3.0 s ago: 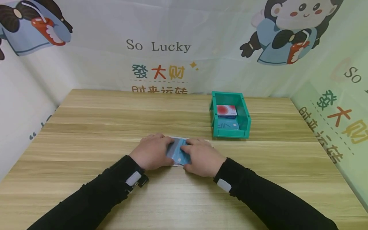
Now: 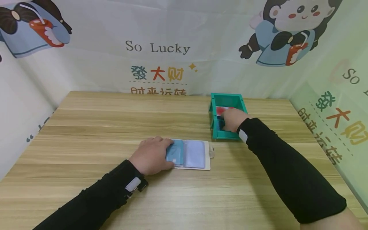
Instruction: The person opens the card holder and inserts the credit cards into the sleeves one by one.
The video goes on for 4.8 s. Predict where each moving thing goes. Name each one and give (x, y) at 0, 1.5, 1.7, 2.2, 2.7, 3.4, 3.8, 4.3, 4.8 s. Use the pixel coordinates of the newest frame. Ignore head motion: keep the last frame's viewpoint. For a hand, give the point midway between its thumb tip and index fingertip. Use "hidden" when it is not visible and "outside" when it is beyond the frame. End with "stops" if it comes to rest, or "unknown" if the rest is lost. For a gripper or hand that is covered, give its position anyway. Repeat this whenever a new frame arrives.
blue credit card: (222, 125) (225, 124) (225, 121) (228, 112) (210, 124) (192, 140) (183, 143) (179, 150) (180, 152)
left hand: (170, 150) (170, 150) (170, 150) (172, 149) (176, 138) (181, 134) (174, 134) (171, 140) (173, 142)
right hand: (216, 124) (216, 116) (218, 114) (224, 108) (209, 119) (192, 135) (195, 143) (194, 153) (194, 154)

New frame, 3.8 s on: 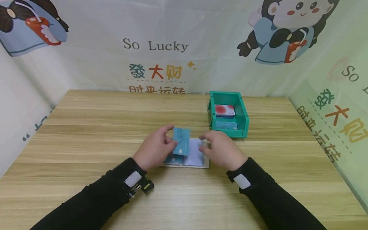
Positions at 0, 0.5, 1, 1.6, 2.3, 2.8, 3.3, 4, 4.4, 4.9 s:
blue credit card: (181, 141) (177, 149) (179, 150) (183, 150) (191, 151) (194, 152) stops
left hand: (172, 132) (169, 139) (172, 141) (175, 141) (183, 144) (187, 150) (187, 154) (190, 155) stops
right hand: (194, 142) (193, 152) (193, 152) (193, 152) (193, 150) (196, 147) (197, 152) (198, 146) stops

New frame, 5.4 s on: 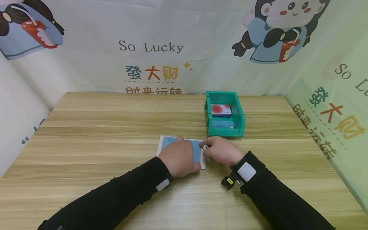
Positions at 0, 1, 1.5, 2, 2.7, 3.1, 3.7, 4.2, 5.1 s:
blue credit card: (195, 152) (173, 147) hidden hidden hidden hidden hidden hidden hidden
blue credit card: (223, 125) (223, 125) (223, 125) (216, 123) (217, 123) (217, 121) (222, 105) (190, 150) (184, 149)
left hand: (188, 156) (167, 139) (166, 142) (167, 147) stops
right hand: (196, 147) (205, 133) (212, 121) (214, 121) (214, 119) (215, 119) (217, 102) (189, 141) (184, 138)

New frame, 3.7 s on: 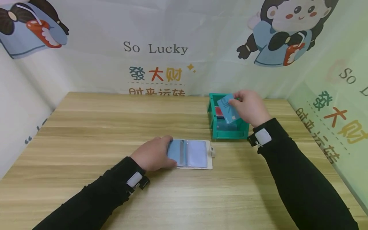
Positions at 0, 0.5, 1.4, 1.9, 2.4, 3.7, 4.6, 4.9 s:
blue credit card: (229, 109) (195, 153) (188, 151) (186, 153) (182, 154) stops
right hand: (221, 104) (192, 142) (187, 140) (186, 142) (184, 145) (216, 120) (216, 121) (216, 117)

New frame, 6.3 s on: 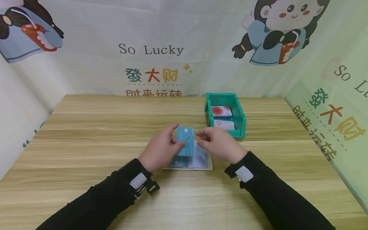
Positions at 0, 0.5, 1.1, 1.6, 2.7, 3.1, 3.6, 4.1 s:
blue credit card: (185, 141) (180, 150) (182, 152) (182, 152) (184, 153) (187, 152) (192, 153) (196, 154)
left hand: (178, 132) (175, 140) (176, 142) (176, 142) (177, 144) (181, 141) (183, 142) (185, 142)
right hand: (191, 137) (197, 149) (197, 150) (197, 150) (198, 150) (198, 148) (198, 146) (200, 143)

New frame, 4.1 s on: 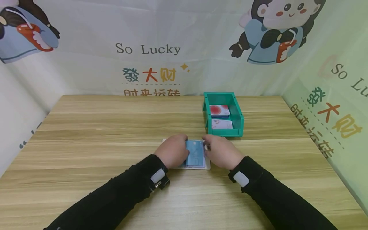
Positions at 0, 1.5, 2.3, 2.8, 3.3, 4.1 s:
blue credit card: (194, 153) (179, 150) hidden hidden hidden hidden
left hand: (183, 142) (175, 144) (169, 144) stops
right hand: (198, 142) (196, 135) (213, 121) (213, 120) (212, 116) (211, 113)

